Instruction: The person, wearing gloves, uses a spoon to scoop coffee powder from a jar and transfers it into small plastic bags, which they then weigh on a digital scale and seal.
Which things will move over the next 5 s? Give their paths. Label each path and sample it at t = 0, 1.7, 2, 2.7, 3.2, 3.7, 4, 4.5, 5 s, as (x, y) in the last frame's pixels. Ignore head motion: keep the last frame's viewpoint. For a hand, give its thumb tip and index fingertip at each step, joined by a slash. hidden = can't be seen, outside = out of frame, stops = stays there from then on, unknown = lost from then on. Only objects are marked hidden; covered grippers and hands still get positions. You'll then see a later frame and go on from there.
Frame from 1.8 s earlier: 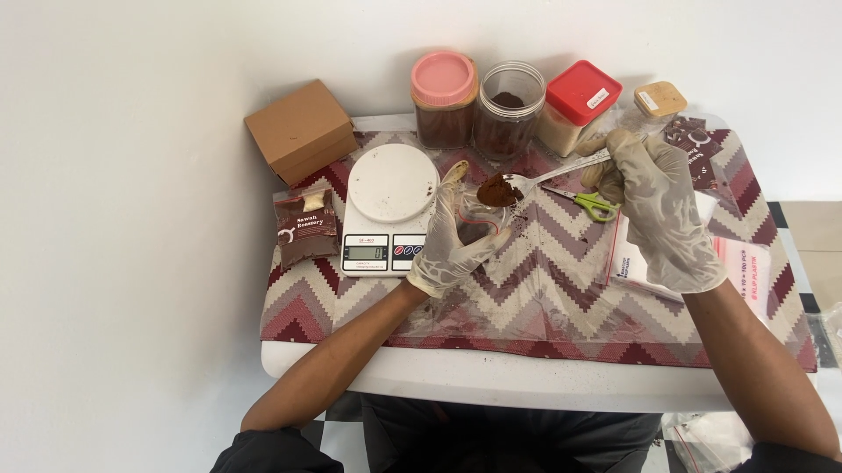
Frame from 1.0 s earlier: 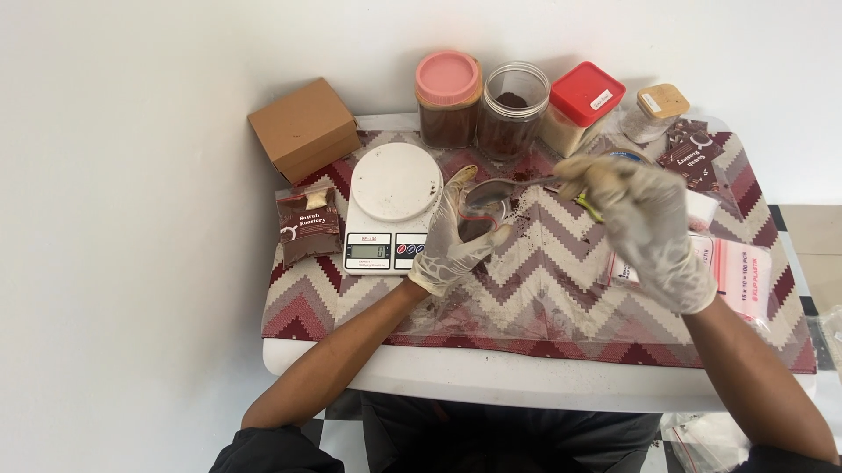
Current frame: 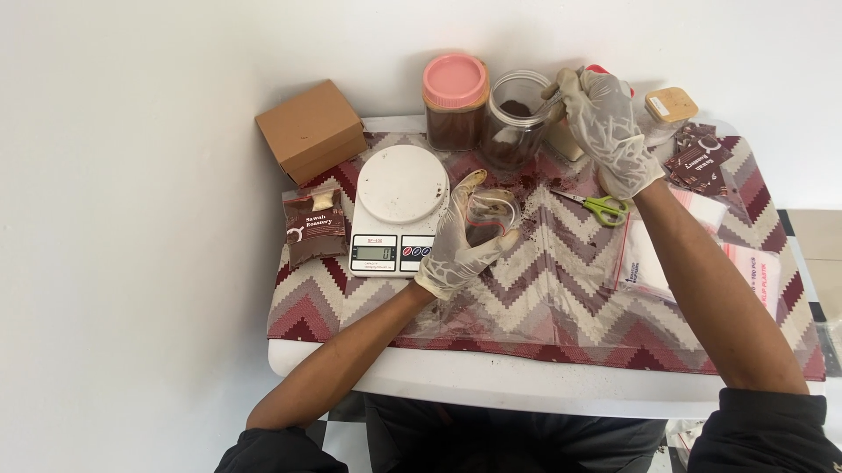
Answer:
metal spoon: (546, 108) (527, 206) (574, 111) (539, 111) (553, 94) stops
small clear zip bag of coffee powder: (488, 223) (489, 227) (490, 226) (489, 225) (486, 222) (488, 232) (498, 231) (511, 234) (411, 187)
left hand: (515, 235)/(485, 177) (519, 239)/(488, 177) (516, 238)/(486, 178) (513, 237)/(486, 176) (513, 242)/(486, 174) (478, 203)/(486, 189) (485, 200)/(477, 191) (507, 230)/(509, 194) (407, 140)/(415, 148)
right hand: (560, 72)/(545, 99) (569, 225)/(549, 208) (655, 97)/(618, 104) (524, 140)/(547, 128) (548, 133)/(559, 128) (509, 236)/(513, 226) (526, 228)/(541, 214) (545, 218)/(548, 209) (526, 210)/(529, 188)

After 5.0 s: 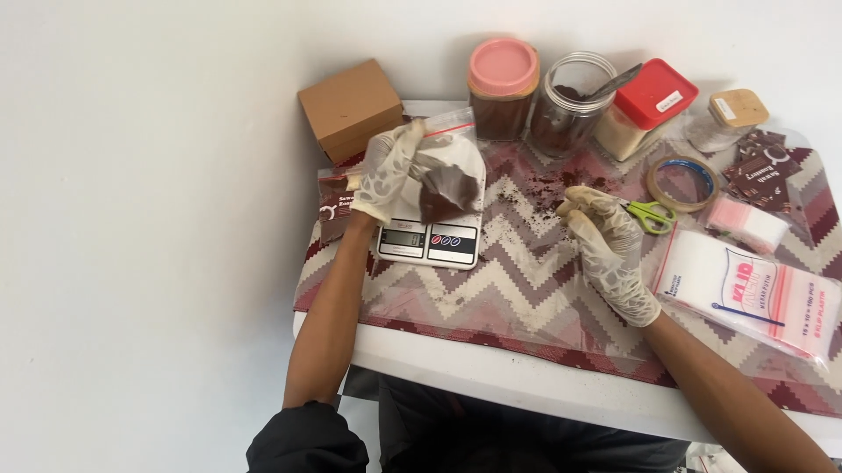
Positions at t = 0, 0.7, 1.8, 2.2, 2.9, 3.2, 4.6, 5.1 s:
metal spoon: (608, 88) (608, 88) (608, 88) (608, 88) (608, 88) (608, 88) (611, 86) (632, 72)
small clear zip bag of coffee powder: (446, 173) (432, 175) (472, 194) (542, 258) (531, 221) (533, 235) stops
left hand: (447, 124)/(454, 133) (372, 112)/(371, 113) (469, 147)/(471, 150) (539, 220)/(539, 201) (543, 226)/(552, 203) (559, 249)/(558, 201) (561, 270)/(552, 203) (563, 264)/(555, 202)
right hand: (565, 207)/(570, 184) (566, 210)/(564, 191) (540, 232)/(570, 171) (518, 289)/(520, 220) (566, 235)/(560, 168) (642, 74)/(641, 70) (647, 52)/(625, 72) (701, 36)/(675, 52)

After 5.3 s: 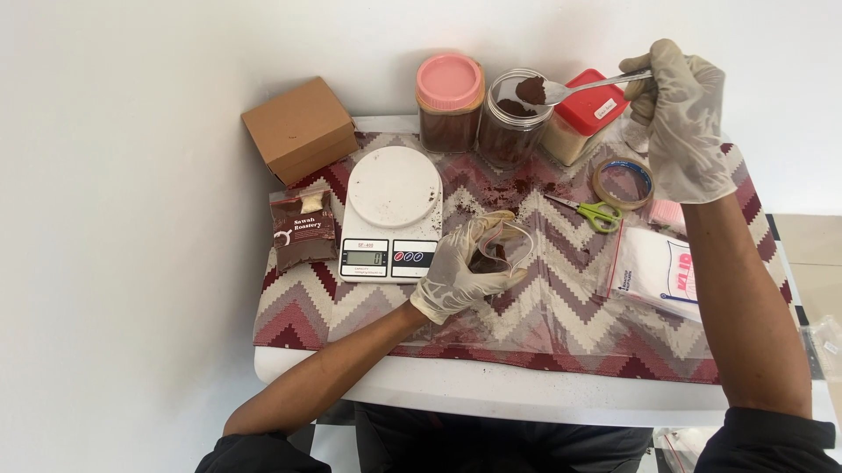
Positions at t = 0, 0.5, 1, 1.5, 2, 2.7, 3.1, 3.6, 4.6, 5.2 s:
metal spoon: (585, 87) (599, 133) (598, 202) (588, 220) (556, 238) (551, 105) (551, 104) (563, 91) (603, 145) (594, 222)
left hand: (522, 272)/(512, 215) (529, 270)/(518, 220) (513, 254)/(514, 215) (540, 268)/(522, 214) stops
right hand: (648, 54)/(626, 66) (661, 96)/(642, 108) (667, 148)/(634, 176) (648, 168)/(629, 188) (639, 283)/(607, 247) (582, 92)/(550, 85) (552, 87)/(552, 92) (611, 52)/(590, 71) (670, 101)/(638, 122) (667, 171)/(632, 198)

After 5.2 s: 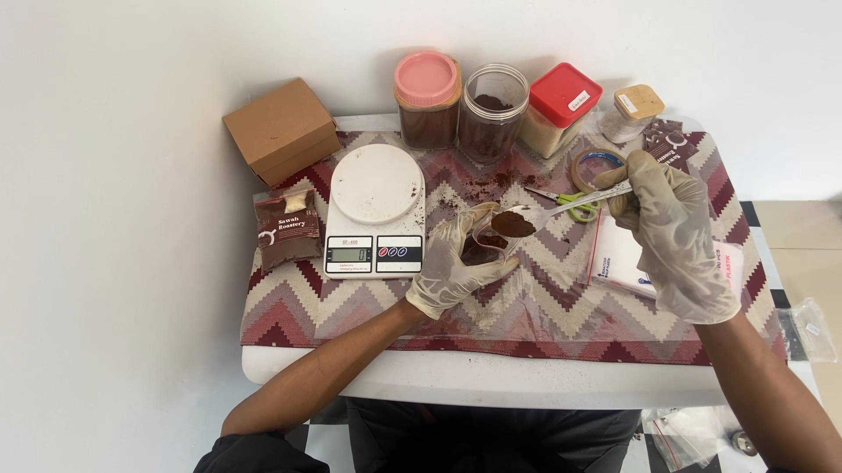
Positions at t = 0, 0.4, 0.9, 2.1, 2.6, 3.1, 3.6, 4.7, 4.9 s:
metal spoon: (566, 208) (556, 217) (536, 223) (523, 100) (545, 86) (573, 147) (552, 214) (523, 96) (523, 96)
small clear zip bag of coffee powder: (485, 244) (489, 244) (488, 243) (487, 243) (487, 242) (486, 242) (487, 243) (480, 239) (471, 228)
left hand: (516, 261)/(497, 205) (515, 261)/(498, 207) (516, 260)/(505, 206) (512, 261)/(495, 208) (511, 262)/(494, 208) (512, 262)/(491, 206) (512, 262)/(494, 208) (505, 254)/(486, 199) (507, 238)/(475, 186)
right hand: (632, 155)/(601, 184) (594, 183)/(583, 233) (580, 239)/(598, 216) (536, 64)/(528, 87) (602, 41)/(579, 70) (638, 100)/(613, 117) (603, 176)/(598, 234) (520, 115)/(542, 98) (499, 212)/(491, 166)

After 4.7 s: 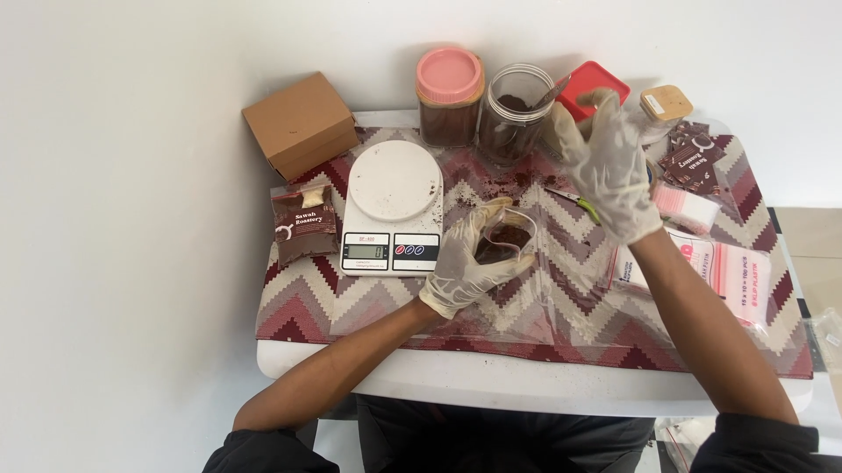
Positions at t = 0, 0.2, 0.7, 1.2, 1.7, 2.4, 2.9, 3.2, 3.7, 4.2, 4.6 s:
small clear zip bag of coffee powder: (503, 240) (493, 229) (499, 219) (507, 227) (509, 227) (505, 229) (384, 165) (377, 164) (377, 164) (378, 155) (512, 248)
left hand: (531, 257)/(512, 199) (533, 240)/(501, 186) (492, 204)/(479, 171) (495, 206)/(489, 196) (493, 206)/(490, 204) (490, 216)/(484, 186) (355, 138)/(342, 131) (326, 134)/(304, 129) (322, 134)/(305, 131) (349, 135)/(317, 101) (501, 213)/(488, 190)
right hand: (550, 114)/(572, 98) (526, 213)/(518, 166) (493, 243)/(506, 186) (561, 221)/(552, 193) (522, 242)/(524, 194) (490, 269)/(491, 223) (503, 257)/(502, 222) (525, 252)/(509, 238) (524, 238)/(524, 225) (522, 230)/(522, 217) (530, 224)/(535, 212)

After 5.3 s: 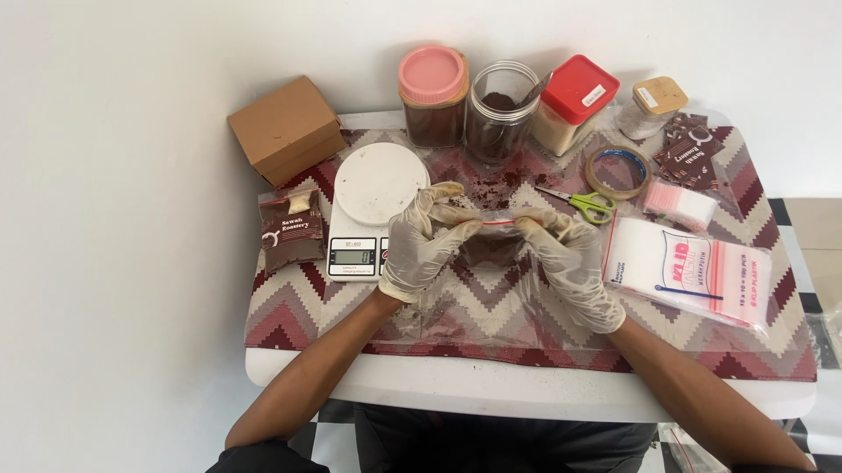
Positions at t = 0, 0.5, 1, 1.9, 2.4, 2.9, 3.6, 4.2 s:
metal spoon: (531, 95) (531, 95) (531, 95) (519, 116) (572, 202) (544, 240) stops
small clear zip bag of coffee powder: (493, 243) (494, 252) (481, 253) (471, 244) stops
round pink lid: (433, 74) (433, 74) (433, 74) (433, 74) (433, 74) (433, 74) (421, 71) (497, 69)
left hand: (480, 224)/(460, 189) (490, 237)/(470, 198) (468, 242)/(481, 216) (457, 210)/(453, 193) (454, 208)/(448, 184) (456, 209)/(422, 239) (456, 213)/(458, 203) (455, 214)/(455, 203)
right hand: (509, 223)/(514, 218) (497, 251)/(493, 231) (550, 192)/(538, 179) (523, 121)/(520, 103) (580, 227)/(585, 217) (561, 195)/(548, 187) (395, 102)/(422, 74) (504, 104)/(494, 75)

